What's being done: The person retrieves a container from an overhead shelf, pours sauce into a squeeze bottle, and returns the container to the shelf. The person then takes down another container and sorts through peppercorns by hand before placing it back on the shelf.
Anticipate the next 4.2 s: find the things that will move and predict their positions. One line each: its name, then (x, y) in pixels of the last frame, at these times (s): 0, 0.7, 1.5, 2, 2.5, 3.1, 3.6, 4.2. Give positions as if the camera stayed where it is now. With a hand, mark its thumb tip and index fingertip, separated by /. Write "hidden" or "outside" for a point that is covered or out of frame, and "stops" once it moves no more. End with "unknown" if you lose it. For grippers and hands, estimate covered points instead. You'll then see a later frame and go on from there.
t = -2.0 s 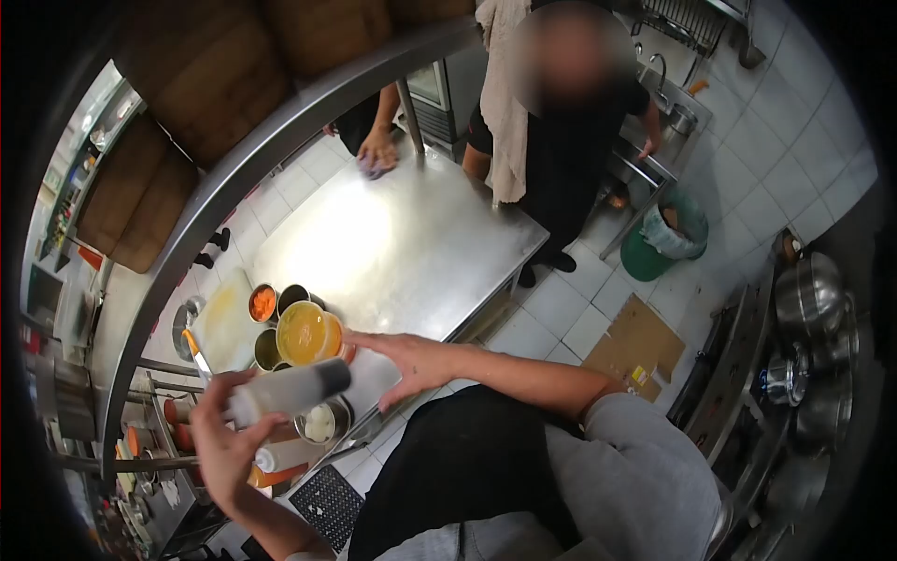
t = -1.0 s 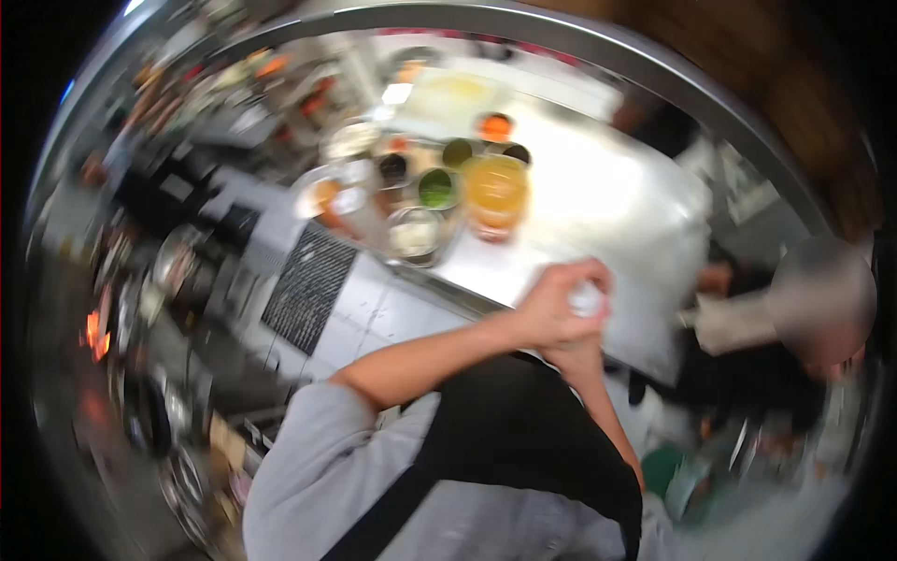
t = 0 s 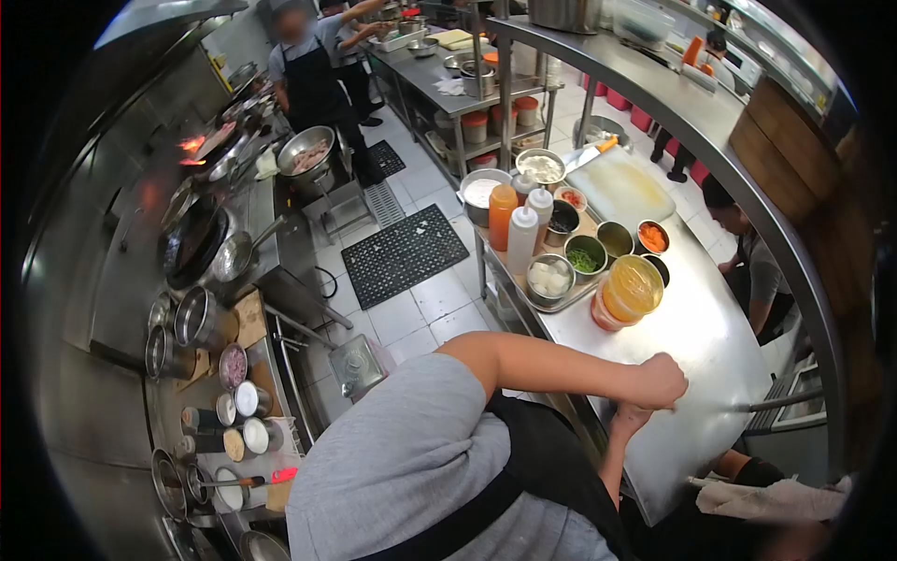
white nozzle cap: hidden hidden hidden hidden (720, 394) (613, 356) (619, 361) (620, 403)
left hand: (659, 412)/(663, 392) (659, 416)/(666, 402) (675, 411)/(666, 386) (667, 412)/(680, 395) (693, 395)/(708, 363) (590, 357)/(606, 331) (592, 360)/(622, 333) (565, 526)/(575, 523)
right hand: (623, 392)/(640, 388) (622, 397)/(642, 392) (626, 390)/(651, 391) (626, 393)/(645, 390) (629, 394)/(656, 393) (633, 400)/(668, 405) (560, 513)/(574, 529) outside

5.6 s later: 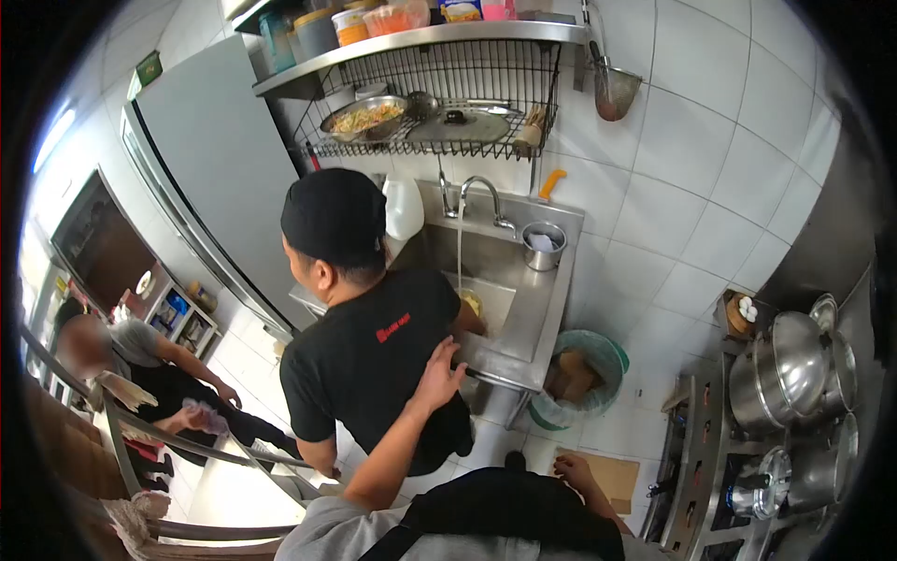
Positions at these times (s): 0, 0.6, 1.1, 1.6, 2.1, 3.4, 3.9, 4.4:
plastic-wrapped container of orange food: (395, 17) (395, 17) (395, 17) (395, 17) (395, 17) (395, 17) (388, 21) (375, 22)
small white can with orange label: (350, 27) (350, 27) (350, 27) (350, 27) (350, 32) (328, 38) (320, 39) (320, 39)
left hand: (463, 365)/(457, 345) (417, 350)/(411, 345) (374, 45)/(358, 35) unknown
right hand: (555, 464)/(555, 462) (547, 412)/(547, 408) (540, 400)/(543, 404) unknown

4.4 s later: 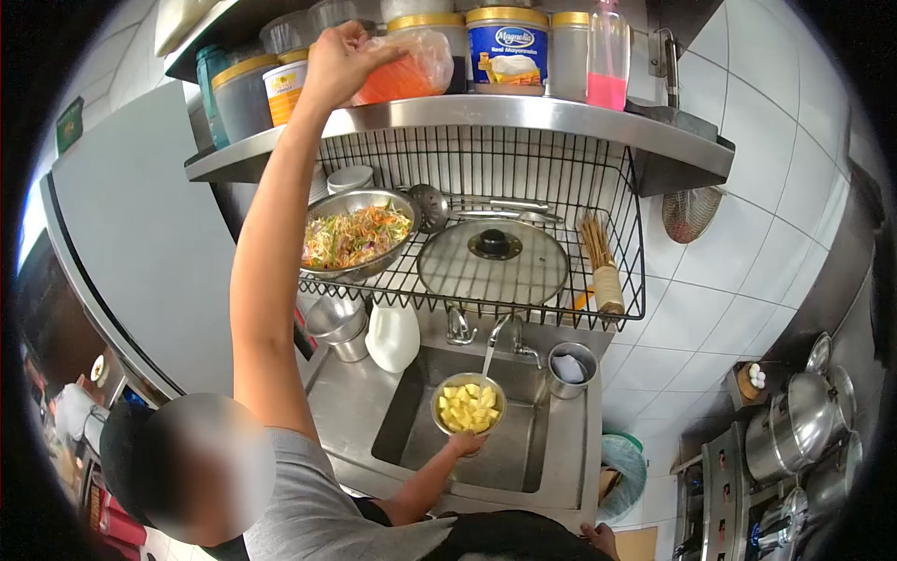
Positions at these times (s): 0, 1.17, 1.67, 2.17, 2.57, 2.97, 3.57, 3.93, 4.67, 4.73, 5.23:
plastic tub of dark sauce: (437, 39) (437, 39) (437, 39) (437, 39) (437, 39) (437, 39) (439, 58) (437, 55) (622, 6) (672, 19) outside
round yellow tub lid: (425, 21) (425, 21) (425, 21) (425, 21) (425, 21) (425, 21) (436, 17) (439, 10) outside outside (719, 397)
plastic-wrapped container of orange food: (401, 70) (341, 86) (340, 83) (340, 83) (340, 83) (340, 83) (340, 83) (340, 83) (340, 83) (340, 83) hidden
clear tub of white powder: (418, 7) hidden outside outside (350, 8) (329, 42) (340, 40) (340, 40) (340, 40) (340, 40) hidden
left hand: (401, 51)/(362, 55) (331, 90)/(309, 70) outside outside outside (323, 27)/(288, 28) (454, 33)/(411, 27) (451, 28)/(418, 14) outside outside unknown
right hand: (587, 524)/(589, 538) (587, 523)/(590, 535) (577, 518)/(583, 523) (578, 517)/(583, 523) (578, 521)/(584, 526) (581, 524)/(587, 529) (583, 527)/(589, 533) (583, 526)/(589, 529) (591, 531)/(599, 526) (600, 528)/(606, 517) (706, 516)/(644, 479)

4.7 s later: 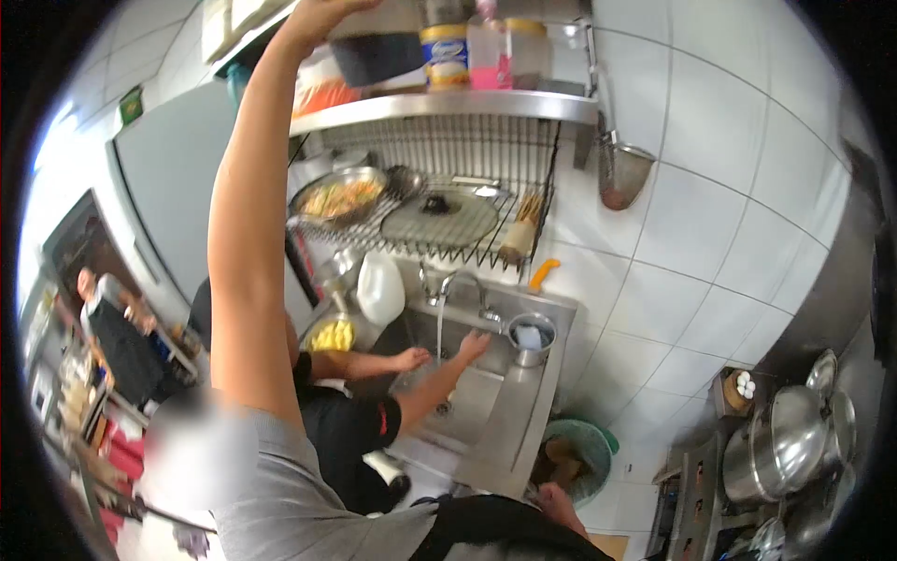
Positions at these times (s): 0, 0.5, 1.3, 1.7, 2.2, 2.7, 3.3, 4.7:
plastic tub of dark sauce: (376, 39) (391, 406) (399, 546) outside outside hidden hidden outside
round yellow tub lid: (360, 4) (282, 181) outside outside hidden hidden hidden outside
left hand: (384, 1)/(352, 2) (411, 393)/(351, 274) outside outside unknown
right hand: (529, 499)/(541, 491) (553, 455)/(499, 396) (431, 521)/(405, 542) unknown

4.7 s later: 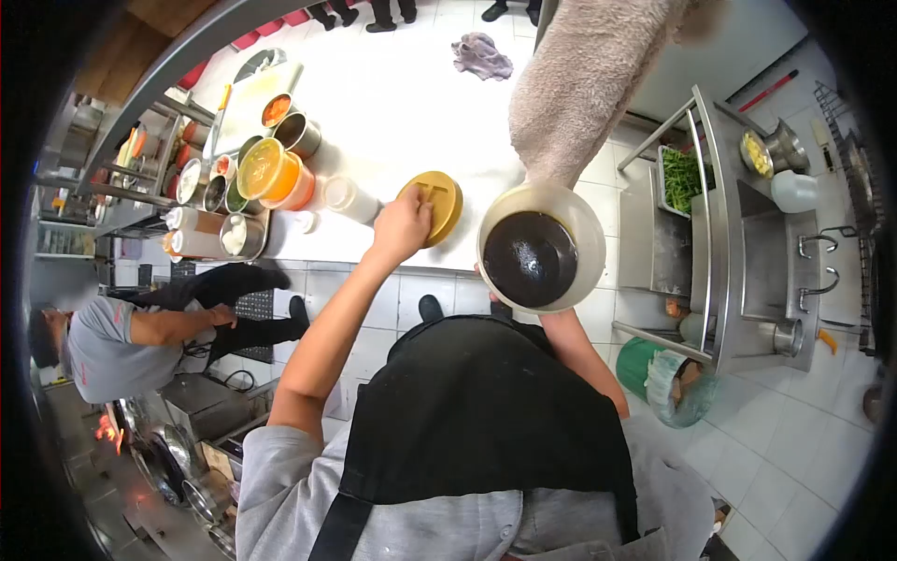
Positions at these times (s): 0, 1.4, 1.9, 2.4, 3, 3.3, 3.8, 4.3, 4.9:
translucent squeeze bottle: (353, 202) (356, 201) (349, 227) stops
plastic tub of dark sauce: (540, 248) (465, 179) (439, 207) (432, 211) (427, 210) (425, 209) (419, 206) (415, 205) (410, 205)
left hand: (426, 202)/(420, 199) (367, 214)/(344, 186) (348, 245)/(330, 209) (343, 254)/(326, 217) (338, 250)/(324, 215) (341, 249)/(327, 214) stops
right hand: (542, 244)/(511, 231) (523, 186)/(472, 174) (499, 202)/(461, 192) (488, 204)/(458, 196) (478, 202)/(455, 194) (475, 199)/(453, 191) (469, 194)/(448, 186) unknown

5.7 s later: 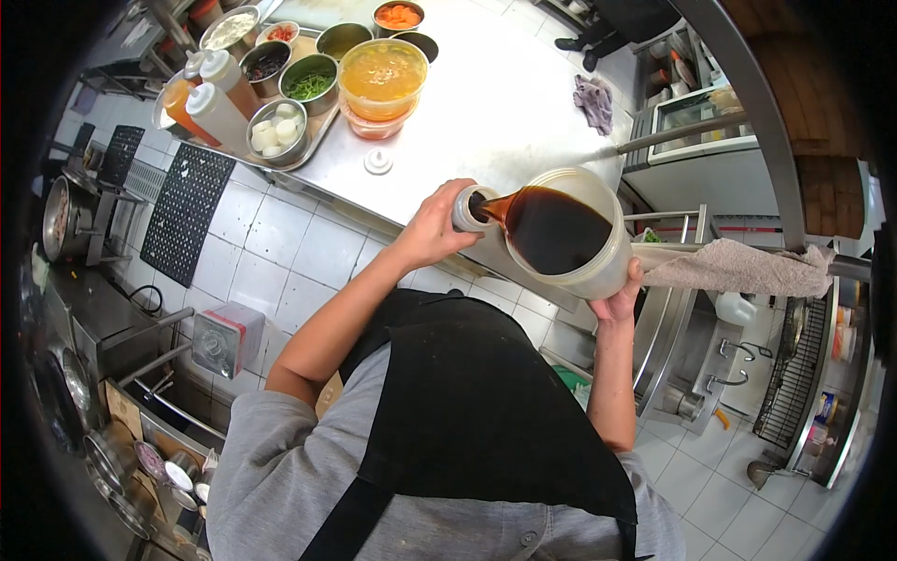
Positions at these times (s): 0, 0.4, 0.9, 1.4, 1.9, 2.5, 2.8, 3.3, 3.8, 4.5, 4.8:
translucent squeeze bottle: (471, 209) (470, 208) (470, 209) (470, 208) (470, 208) (468, 169) (472, 148) stops
white nozzle cap: (377, 160) (377, 160) (377, 160) (377, 160) (377, 160) (377, 160) (377, 160) (380, 165) (382, 170) (498, 121) (539, 148)
plastic tub of dark sauce: (564, 230) (563, 229) (560, 228) (557, 227) (554, 225) (579, 238) (589, 265) (591, 290) (585, 296) (596, 302) (599, 310)
left hand: (476, 231)/(476, 188) (475, 230)/(475, 189) (476, 234)/(476, 189) (475, 229)/(475, 188) (477, 230)/(477, 188) (485, 195)/(481, 153) (491, 166)/(486, 128) (440, 168)/(414, 130) (398, 180)/(380, 153) (510, 144)/(499, 102) (550, 141)/(540, 115)

